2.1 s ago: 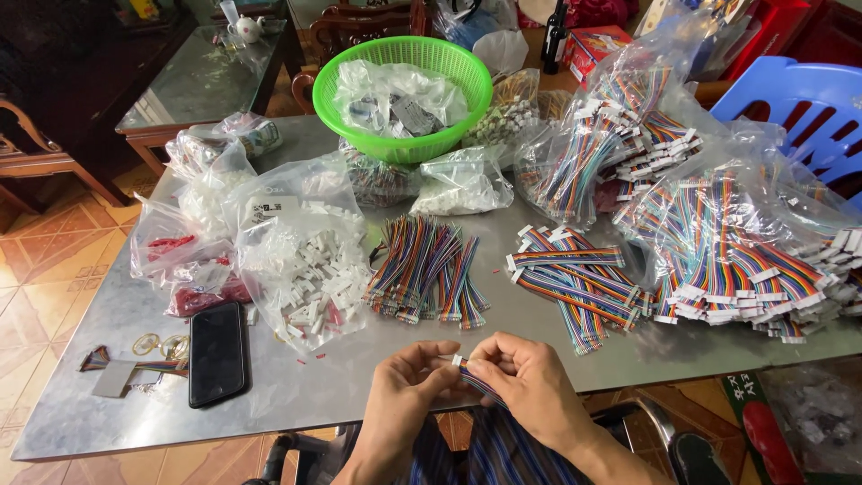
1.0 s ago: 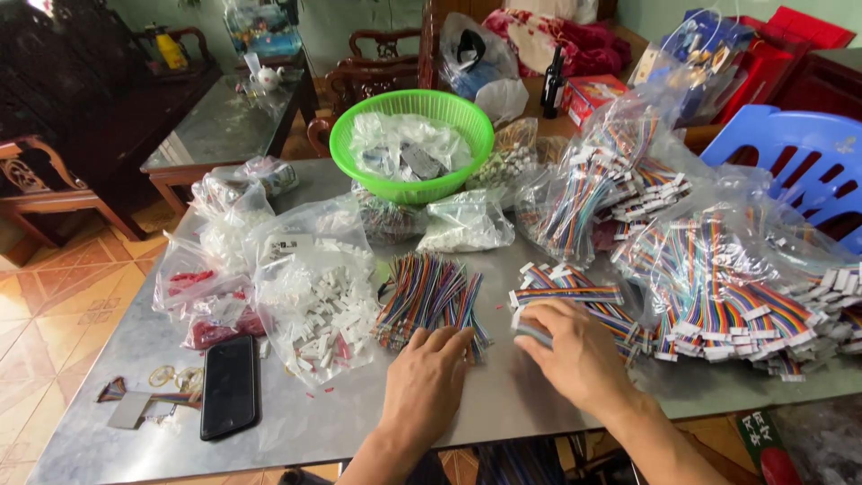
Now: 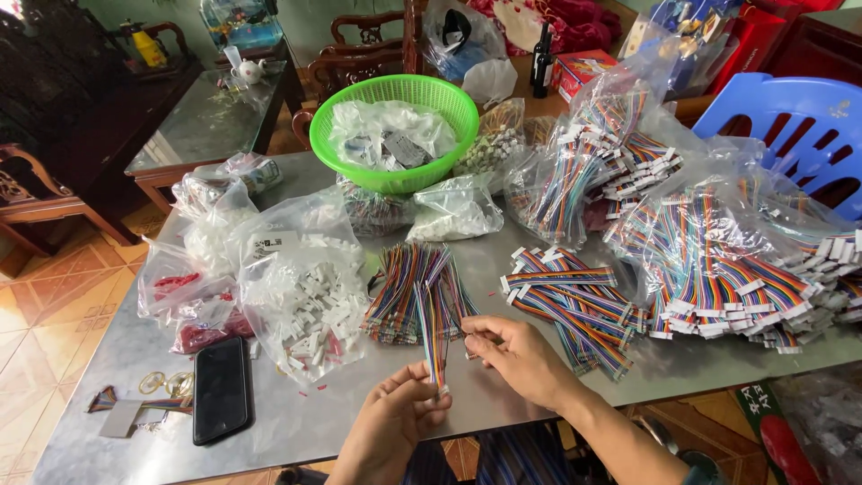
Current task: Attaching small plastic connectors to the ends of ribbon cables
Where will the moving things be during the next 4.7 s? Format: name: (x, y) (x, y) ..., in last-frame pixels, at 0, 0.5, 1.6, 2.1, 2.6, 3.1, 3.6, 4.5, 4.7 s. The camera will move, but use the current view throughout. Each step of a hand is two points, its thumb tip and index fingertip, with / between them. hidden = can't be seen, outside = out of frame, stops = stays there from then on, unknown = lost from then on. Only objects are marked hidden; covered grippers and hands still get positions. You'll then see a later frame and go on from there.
rainbow ribbon cable: (432, 339) (447, 335) (475, 344) (497, 386) (488, 424) (490, 445) (487, 424) (498, 397) (504, 393)
left hand: (435, 389)/(433, 373) (454, 396)/(442, 368) (467, 418)/(447, 359) (487, 450)/(468, 382) (471, 398)/(461, 372) (465, 392)/(458, 399) (451, 383)/(443, 402) (313, 361)/(319, 347) (314, 361)/(322, 353)
right hand: (469, 342)/(460, 324) (452, 380)/(449, 385) (453, 400)/(451, 404) (484, 363)/(486, 361) (463, 386)/(476, 403) (452, 401)/(473, 425) (457, 397)/(477, 416) (469, 383)/(481, 402) (472, 378)/(492, 398)

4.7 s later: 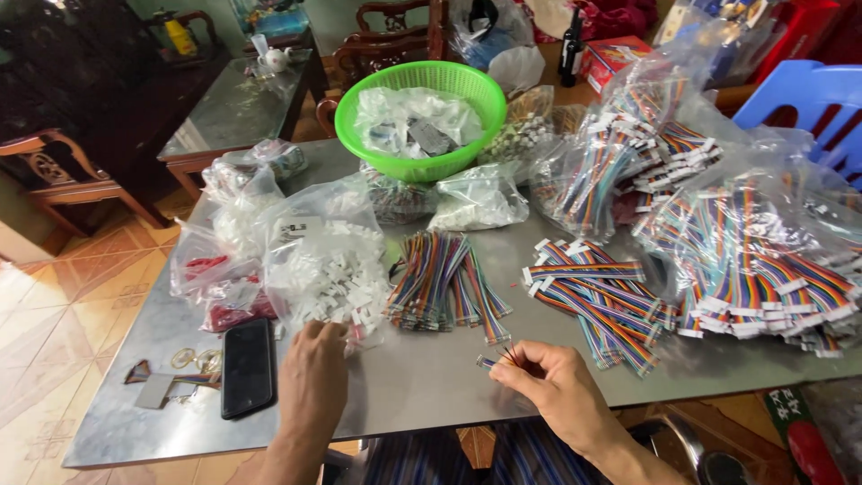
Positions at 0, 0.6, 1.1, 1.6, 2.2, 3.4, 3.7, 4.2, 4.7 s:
small white plastic connector: hidden (430, 351) (469, 365) (471, 369) stops
left hand: (336, 345)/(344, 337) (431, 356)/(433, 350) (463, 363)/(471, 356) (466, 365)/(473, 359) (467, 371)/(475, 361) (470, 377)/(475, 361) stops
right hand: (494, 368)/(513, 389) (492, 369)/(501, 389) (488, 377)/(499, 396) (490, 379)/(502, 399) (492, 378)/(514, 399) (485, 379)/(494, 396) (488, 385)/(499, 398) (488, 378)/(493, 392) (485, 388)/(494, 400)

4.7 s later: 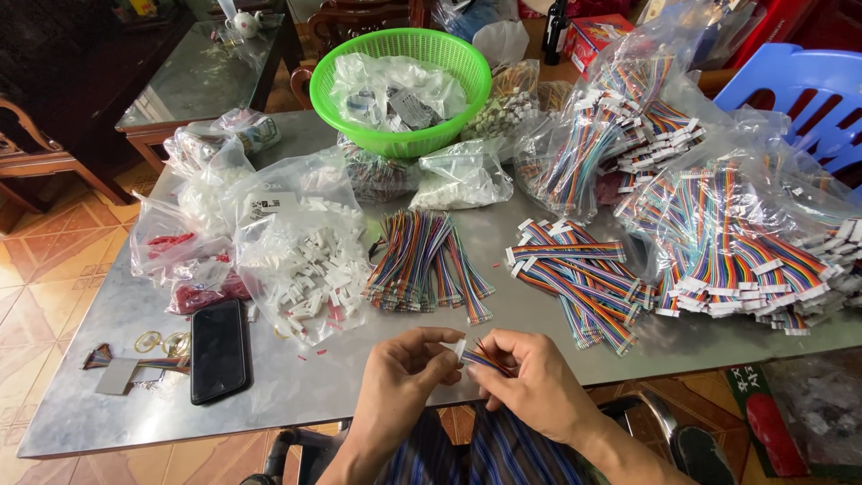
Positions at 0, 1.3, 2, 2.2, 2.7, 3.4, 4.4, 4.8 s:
rainbow ribbon cable: (498, 370) (491, 374) (488, 371) (487, 372) (496, 351) (494, 363) (503, 425) (510, 425)
small white plastic connector: (459, 350) (464, 347) (464, 345) (464, 345) (478, 282) (478, 288) hidden hidden
left hand: (455, 357)/(463, 340) (460, 350)/(462, 371) (458, 345)/(453, 369) (458, 346)/(455, 371) (507, 403)/(502, 412) (511, 425)/(485, 432) (475, 365)/(464, 374) (481, 363)/(473, 368)
right hand: (469, 368)/(478, 380) (470, 362)/(481, 381) (465, 361)/(473, 379) (467, 364)/(487, 387) (488, 331)/(472, 332) (496, 342)/(499, 350) (467, 374)/(484, 393) (474, 369)/(493, 392)

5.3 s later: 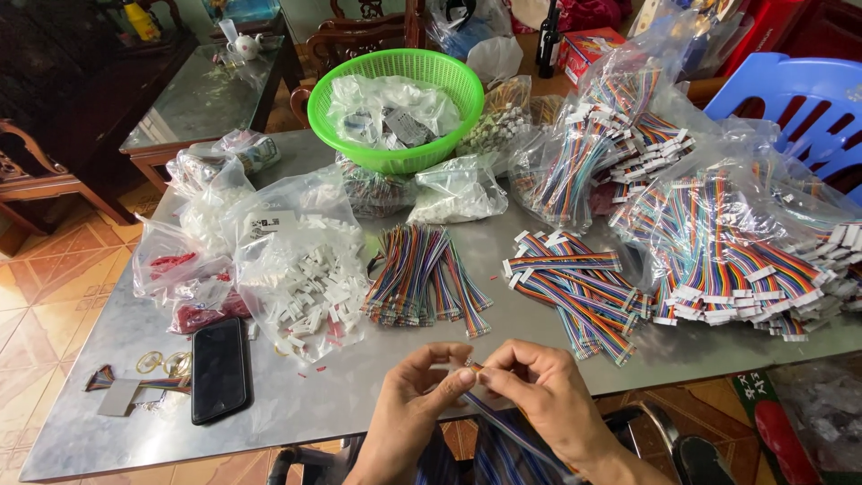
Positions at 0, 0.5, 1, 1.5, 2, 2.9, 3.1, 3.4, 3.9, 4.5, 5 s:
rainbow ribbon cable: (517, 431) (509, 435) (514, 435) (516, 435) (523, 436) (498, 402) (499, 403) (496, 383) (562, 304) (571, 316) (571, 316)
rainbow ribbon cable: hidden hidden hidden hidden hidden hidden hidden hidden (457, 280) (469, 296) (473, 310)
left hand: (473, 373)/(472, 355) (446, 379)/(445, 367) (453, 372)/(457, 366) (461, 378)/(463, 364) (472, 385)/(467, 371) (467, 379)/(462, 367) (465, 380)/(460, 367) (469, 369)/(469, 363) (456, 344)/(470, 335) (466, 361)/(449, 338) (470, 373)/(446, 345)
right hand: (479, 373)/(488, 390) (484, 367)/(485, 380) (476, 380)/(484, 396) (483, 377)/(491, 393) (489, 376)/(499, 394) (476, 375)/(483, 393) (474, 375)/(483, 393) (478, 368)/(485, 379) (536, 322)/(539, 310) (470, 356)/(468, 355) (478, 366)/(484, 382)

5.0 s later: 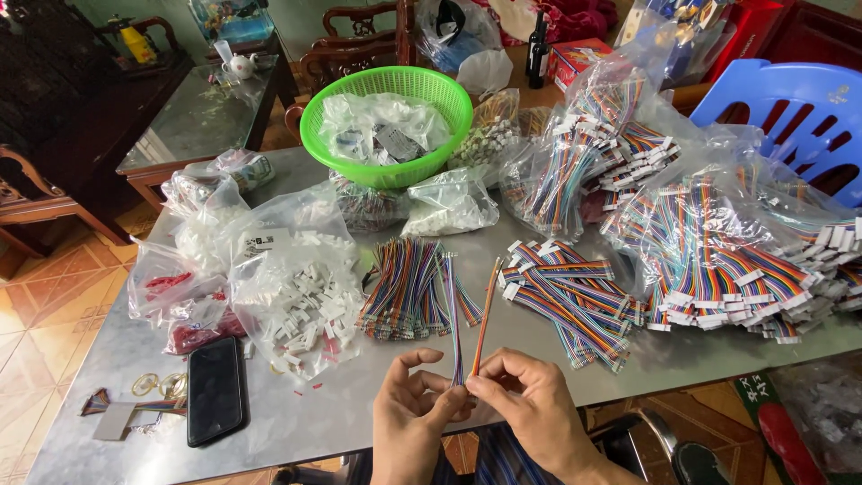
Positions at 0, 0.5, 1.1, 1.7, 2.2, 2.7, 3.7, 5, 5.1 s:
rainbow ribbon cable: (465, 323) (490, 336) (500, 382) (489, 436) (472, 419) (511, 412) (495, 391) (502, 404) (501, 402)
left hand: (464, 387)/(439, 359) (471, 407)/(448, 360) (482, 444)/(463, 389) (465, 391)/(460, 389) (448, 378)/(444, 394) (304, 337)/(309, 336) (445, 372)/(453, 359) (450, 395)/(457, 376) (449, 394)/(457, 377)
right hand: (471, 380)/(477, 396) (462, 397)/(460, 402) (483, 359)/(493, 370) (455, 400)/(470, 417) (453, 396)/(462, 412) (473, 379)/(483, 393) (469, 387)/(469, 403) (467, 397)/(485, 415) (468, 393)/(482, 412)

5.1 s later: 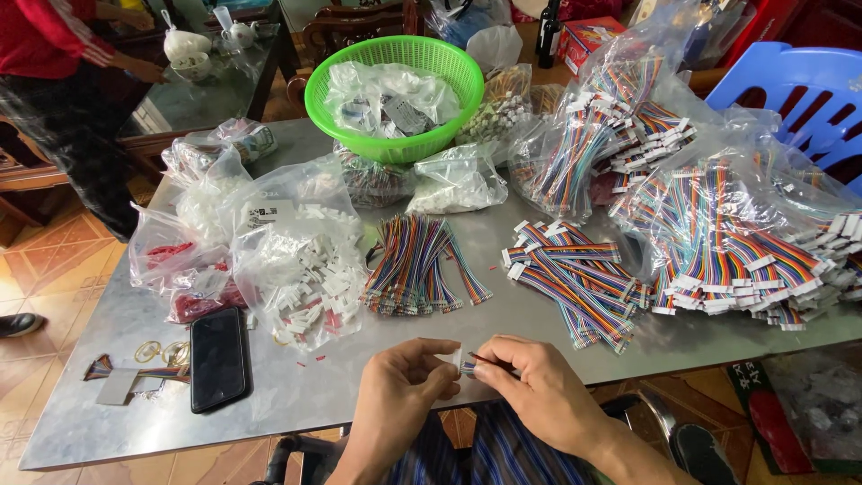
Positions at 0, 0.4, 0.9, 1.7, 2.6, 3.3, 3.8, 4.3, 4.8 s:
rainbow ribbon cable: (506, 377) (505, 373) (502, 370) (492, 372) (480, 341) (492, 381) (478, 429) (514, 416) (517, 418)
small white plastic connector: (457, 361) (460, 359) (462, 357) (460, 353) (459, 273) (481, 308) (466, 336) (451, 367) (460, 358)
left hand: (454, 368)/(462, 352) (457, 366)/(464, 352) (459, 364)/(465, 350) (453, 352)/(453, 374) (500, 407)/(493, 417) (512, 450)/(495, 461) (465, 363)/(460, 374) (453, 367)/(455, 367) (453, 360)/(460, 349)
right hand: (473, 367)/(486, 387) (471, 366)/(480, 389) (472, 370)/(472, 383) (464, 366)/(469, 384) (494, 335)/(479, 342) (494, 338)/(496, 341) (463, 391)/(478, 403) (481, 359)/(480, 373) (482, 367)/(480, 375)

